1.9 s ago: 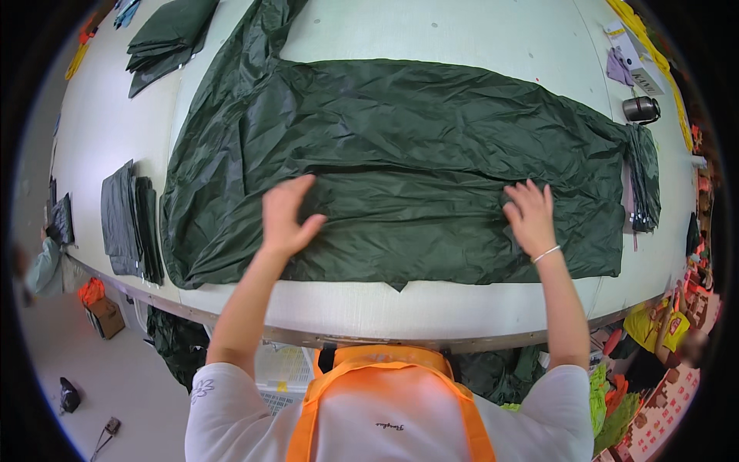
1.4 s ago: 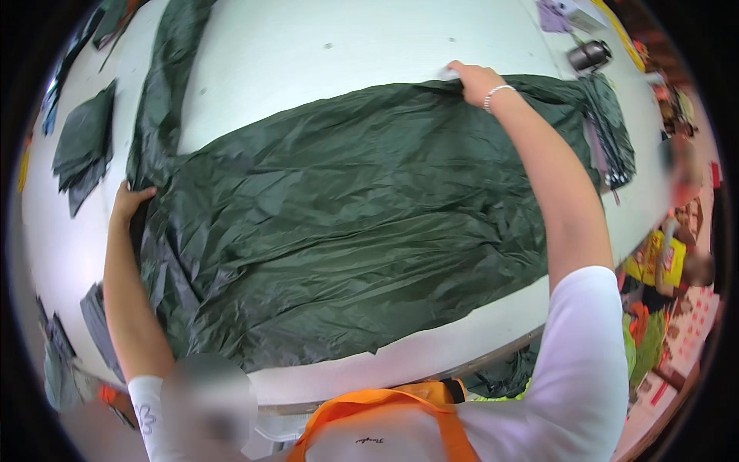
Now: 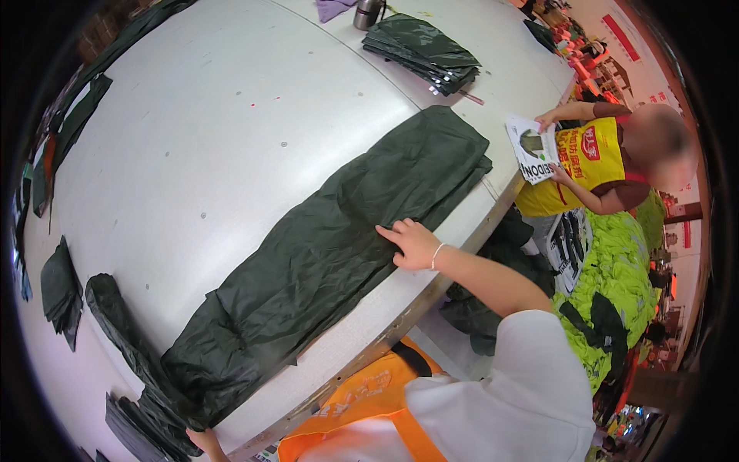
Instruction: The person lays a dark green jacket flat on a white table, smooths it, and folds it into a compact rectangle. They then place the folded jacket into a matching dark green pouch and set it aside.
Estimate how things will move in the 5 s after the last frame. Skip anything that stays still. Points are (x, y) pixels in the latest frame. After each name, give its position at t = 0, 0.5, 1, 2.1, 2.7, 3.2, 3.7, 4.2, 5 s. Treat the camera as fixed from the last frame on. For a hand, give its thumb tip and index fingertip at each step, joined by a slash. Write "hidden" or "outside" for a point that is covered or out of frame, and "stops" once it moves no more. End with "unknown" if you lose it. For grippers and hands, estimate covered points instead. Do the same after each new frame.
dark green jacket: (323, 260) (315, 281) (306, 293) (221, 364) (170, 436) (249, 342) (287, 303) (314, 267) (281, 290)
left hand: (201, 425)/(190, 423) (205, 430)/(193, 421) (209, 424)/(194, 415) (211, 422)/(195, 418) (157, 393)/(138, 388) (180, 378)/(154, 371) (202, 356)/(171, 350) (317, 303)/(283, 273) (323, 288)/(287, 260)
right hand: (396, 252)/(381, 229) (428, 85)/(439, 67) (293, 171)/(282, 160) (181, 205)/(185, 191) unknown

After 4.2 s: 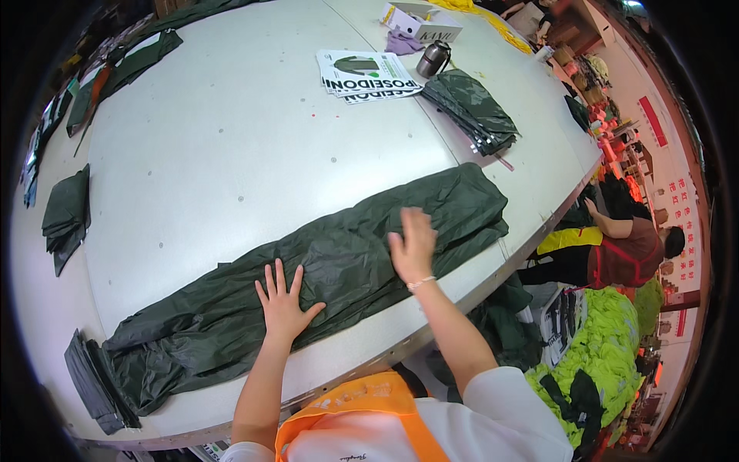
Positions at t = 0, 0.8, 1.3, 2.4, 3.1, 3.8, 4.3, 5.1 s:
dark green jacket: (329, 271) (289, 285) (167, 326) (236, 301) (205, 311) (180, 317) (166, 318) (182, 338)
left hand: (322, 306)/(299, 267) (332, 293)/(306, 255) (286, 276)/(284, 262) (327, 348)/(331, 330) (258, 368)/(263, 369) (123, 302)/(130, 307) (166, 377)/(154, 372) (153, 359)/(150, 356)
right hand: (389, 235)/(404, 208) (476, 216)/(465, 203) (128, 402)/(107, 362) (346, 248)/(357, 247) (262, 316)/(241, 294) (146, 328)/(146, 323) (167, 274)/(167, 244) (145, 289)/(160, 286)

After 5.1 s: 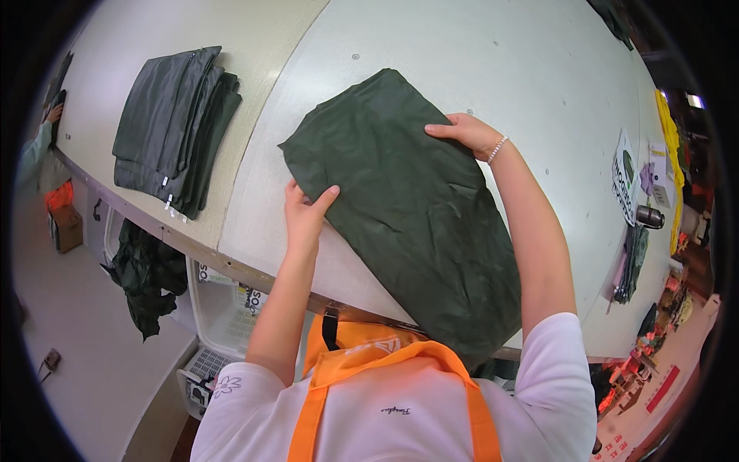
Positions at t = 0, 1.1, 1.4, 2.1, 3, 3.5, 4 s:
dark green jacket: (410, 208) (405, 197) (404, 196) (420, 209) (428, 216) (418, 215) (418, 244)
left hand: (335, 187)/(321, 175) (340, 166)/(326, 158) (336, 167)/(325, 158) (355, 199)/(352, 172) (339, 197)/(349, 188) (345, 193)/(350, 189) (358, 154)/(348, 122)
right hand: (424, 128)/(424, 136) (410, 104)/(417, 107) (423, 114)/(430, 101) (458, 146)/(439, 114) (472, 125)/(459, 134) (443, 129)/(443, 139) (413, 120)/(430, 101)

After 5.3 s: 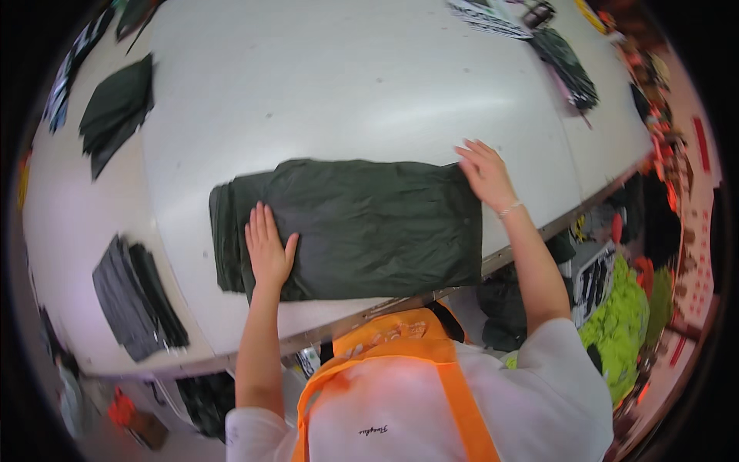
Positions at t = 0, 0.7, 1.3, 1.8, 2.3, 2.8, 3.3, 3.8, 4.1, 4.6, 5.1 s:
dark green jacket: (352, 229) (344, 232) (337, 229) (347, 222) (346, 224) (342, 218) (312, 236) (333, 222) (341, 224) (340, 233) (336, 238)
left hand: (294, 234)/(266, 207) (354, 252)/(324, 217) (349, 249)/(322, 214) (382, 227)/(361, 198) (381, 211)/(356, 182) (388, 203)/(361, 175) (320, 206)/(356, 197) (309, 219)/(341, 203) (309, 237)/(333, 228) (348, 285)/(337, 286) (349, 286)/(340, 298)
right hand: (465, 161)/(460, 148) (342, 164)/(347, 148) (353, 155)/(352, 136) (462, 217)/(470, 196) (466, 231)/(463, 192) (459, 235)/(461, 198) (290, 201)/(294, 170) (378, 206)/(383, 185) (384, 205)/(387, 194) (373, 215)/(395, 190) (350, 166)/(348, 147)

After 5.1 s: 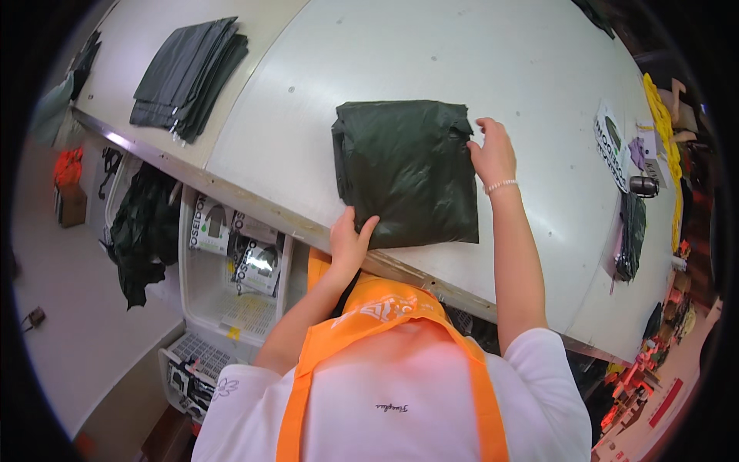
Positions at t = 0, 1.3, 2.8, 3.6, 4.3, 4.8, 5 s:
dark green jacket: (406, 173) (379, 182) (379, 184) (378, 183) (413, 143) (388, 198) (390, 198)
left hand: (376, 218)/(357, 221) (313, 211)/(311, 198) (288, 105)/(291, 99) (368, 109)/(368, 99) (365, 91)/(371, 78) (303, 216)/(316, 214) (336, 172)/(350, 156)
right hand: (468, 137)/(477, 125) (455, 142)/(446, 146) (459, 265)/(469, 248) (375, 179)/(390, 160) (485, 156)/(482, 140) (428, 272)/(424, 260) (453, 207)/(458, 189)

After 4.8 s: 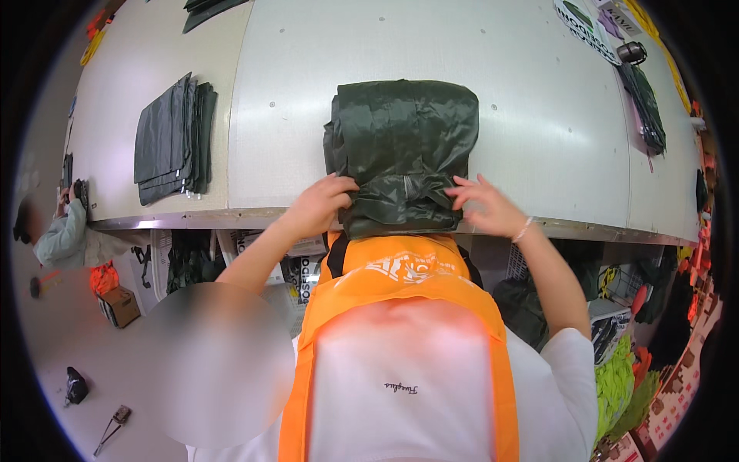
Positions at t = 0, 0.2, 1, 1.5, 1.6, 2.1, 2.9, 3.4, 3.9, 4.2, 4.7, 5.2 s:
dark green jacket: (402, 156) (403, 154) (398, 146) (398, 153) (398, 152) (374, 101) (374, 104) (501, 185) (408, 199) (412, 175) (437, 183) (431, 205)
dark green pouch: (163, 133) (163, 133) (163, 133) (163, 133) (163, 133) (163, 133) (179, 116) (374, 117) (399, 96) (412, 93) (422, 80) (355, 90)
left hand: (333, 206)/(343, 199) (343, 152)/(348, 132) (365, 190)/(350, 167) (361, 199)/(342, 165) (365, 193)/(343, 159) (390, 155)/(388, 135) (235, 118)/(224, 108) (398, 156)/(397, 147) (410, 121)/(408, 120) (358, 116)/(355, 102) (407, 169)/(393, 171) (447, 129)/(440, 124)
right hand: (470, 208)/(461, 197) (463, 135)/(459, 117) (420, 165)/(458, 137) (411, 181)/(456, 149) (412, 180)/(456, 145) (340, 146)/(370, 98) (385, 142)/(376, 98) (490, 201)/(497, 191) (428, 251)/(423, 205) (427, 204)/(426, 176) (429, 160)/(438, 137) (399, 175)/(407, 153)

